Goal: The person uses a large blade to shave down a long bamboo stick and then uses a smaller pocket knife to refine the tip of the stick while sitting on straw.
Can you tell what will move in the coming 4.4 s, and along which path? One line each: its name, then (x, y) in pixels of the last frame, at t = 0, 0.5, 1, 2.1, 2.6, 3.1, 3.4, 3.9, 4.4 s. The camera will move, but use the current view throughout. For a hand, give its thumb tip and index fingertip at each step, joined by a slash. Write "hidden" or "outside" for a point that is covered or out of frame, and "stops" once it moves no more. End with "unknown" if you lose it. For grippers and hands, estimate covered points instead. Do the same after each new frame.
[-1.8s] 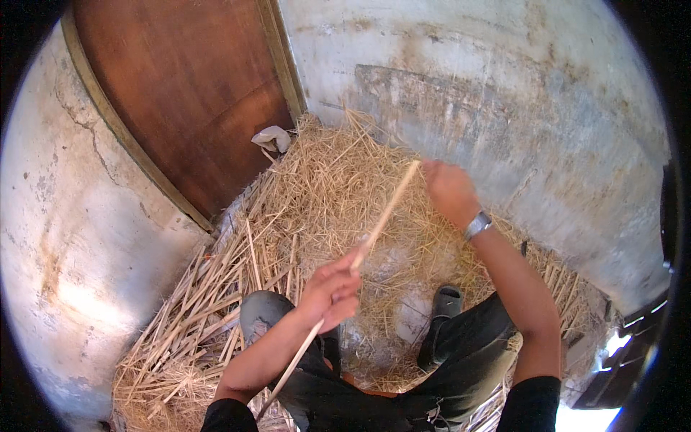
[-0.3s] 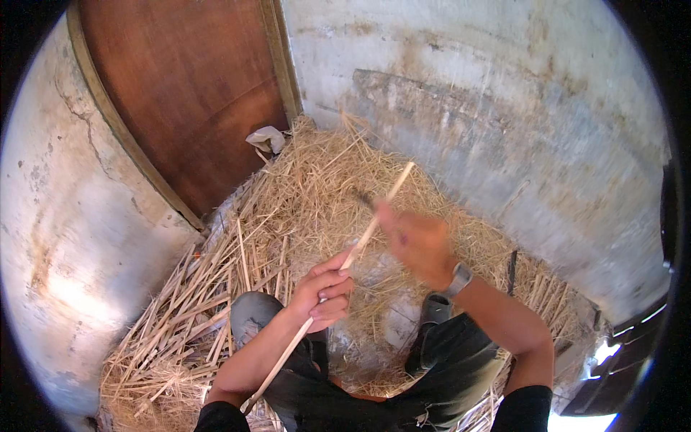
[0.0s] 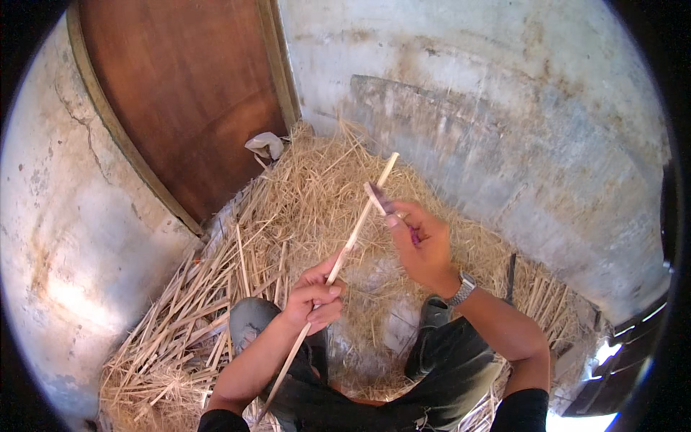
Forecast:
long thin bamboo stick: (333, 276) (358, 290) (409, 349) (409, 333) (398, 327) (396, 323) (394, 329) (395, 324) (407, 318)
small knife with pink handle: (388, 208) (391, 244) (429, 346) (430, 327) (447, 294) (420, 309) (421, 316) (444, 299) (456, 269)
left hand: (335, 295)/(347, 247) (373, 294)/(371, 255) (396, 367)/(402, 356) (389, 362)/(394, 343) (384, 350)/(391, 331) (383, 349)/(387, 332) (383, 352)/(391, 336) (384, 347)/(394, 330) (342, 384)/(348, 366)
right hand: (384, 223)/(381, 209) (382, 259)/(395, 263) (410, 355)/(422, 358) (415, 332)/(427, 333) (444, 305)/(447, 301) (416, 309)/(416, 296) (415, 318)/(416, 303) (439, 302)/(432, 291) (451, 273)/(457, 286)

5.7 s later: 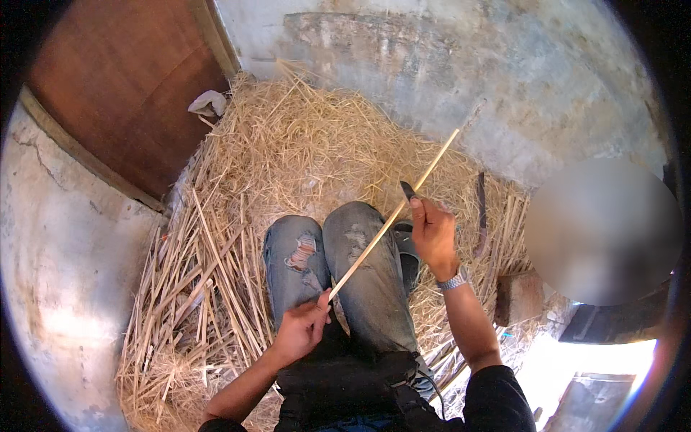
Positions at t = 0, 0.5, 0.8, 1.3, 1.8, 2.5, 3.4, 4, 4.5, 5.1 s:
long thin bamboo stick: (387, 226) (383, 219) (385, 222) (387, 220) (383, 218) (383, 218) (375, 219) (373, 225) stops
small knife with pink handle: (412, 198) (382, 234) (408, 192) (392, 229) (371, 244) (369, 239) (379, 201) (407, 188) (377, 220) (398, 175)
left hand: (325, 312)/(330, 300) (329, 307)/(332, 287) (327, 308)/(331, 287) (322, 311)/(331, 285) (326, 310)/(332, 284) (330, 307)/(335, 283) (343, 293)/(346, 278) (340, 286)/(351, 280) stops
right hand: (415, 202)/(422, 219) (386, 239)/(397, 251) (410, 197)/(418, 213) (397, 233)/(404, 246) (373, 247)/(385, 255) (373, 244)/(384, 254) (385, 203)/(395, 214) (414, 194)/(411, 177) (386, 235)/(368, 212) (410, 187)/(400, 170)

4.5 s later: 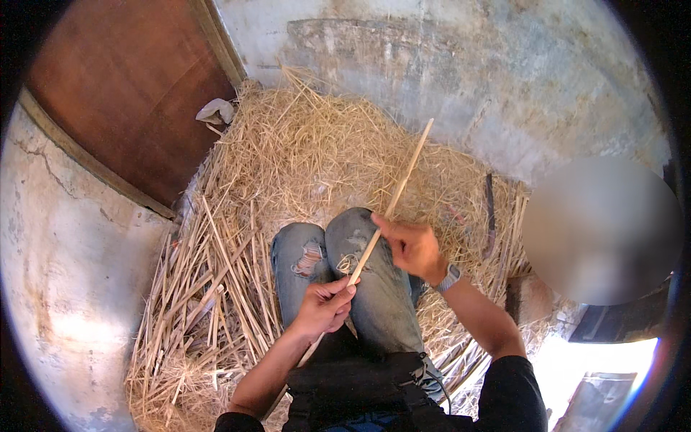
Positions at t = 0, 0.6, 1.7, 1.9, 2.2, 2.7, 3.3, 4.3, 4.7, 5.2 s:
long thin bamboo stick: (378, 233) (378, 231) (395, 220) (396, 220) (399, 219) (407, 201) (399, 209) (403, 203) (404, 210) (408, 204)
small knife with pink handle: (384, 225) (404, 179) (424, 180) (418, 180) (404, 209) (405, 213) (388, 233) (400, 211) (420, 176) (377, 262)
left hand: (352, 289)/(361, 282) (348, 289)/(360, 280) (316, 321)/(321, 308) (318, 323)/(320, 314) (325, 320)/(327, 314) (339, 305)/(341, 298) (340, 309)/(344, 299) (352, 292)/(358, 293) (351, 297)/(351, 290) (350, 292)/(350, 286)
right hand: (394, 239)/(375, 217) (417, 191)/(405, 174) (419, 189)/(425, 165) (423, 193)/(422, 171) (409, 228)/(401, 205) (416, 228)/(407, 211) (398, 243)/(387, 219) (408, 221)/(403, 207) (432, 187)/(422, 167) (392, 268)/(379, 257)

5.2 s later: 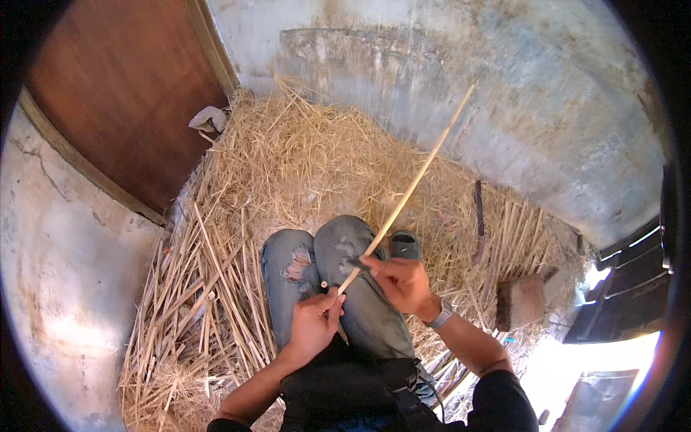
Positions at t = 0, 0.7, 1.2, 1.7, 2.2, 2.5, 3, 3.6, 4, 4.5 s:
long thin bamboo stick: (397, 211) (394, 220) stops
small knife with pink handle: (367, 268) (390, 238) (402, 220) (394, 224) (388, 226) (407, 202) (439, 165) (361, 279) (441, 200) (371, 284)
left hand: (341, 298)/(340, 292) (335, 305)/(335, 290) (329, 308)/(333, 287) (325, 309)/(332, 290) (327, 311)/(334, 289) (331, 311)/(338, 288) (343, 307)/(343, 291) stops
right hand: (382, 274)/(368, 263) (407, 247)/(394, 228) (415, 231)/(406, 213) (410, 236)/(397, 219) (410, 233)/(393, 216) (416, 222)/(401, 202) (448, 178)/(444, 155) (395, 281)/(371, 262) (432, 209)/(432, 209) (377, 280)/(391, 279)

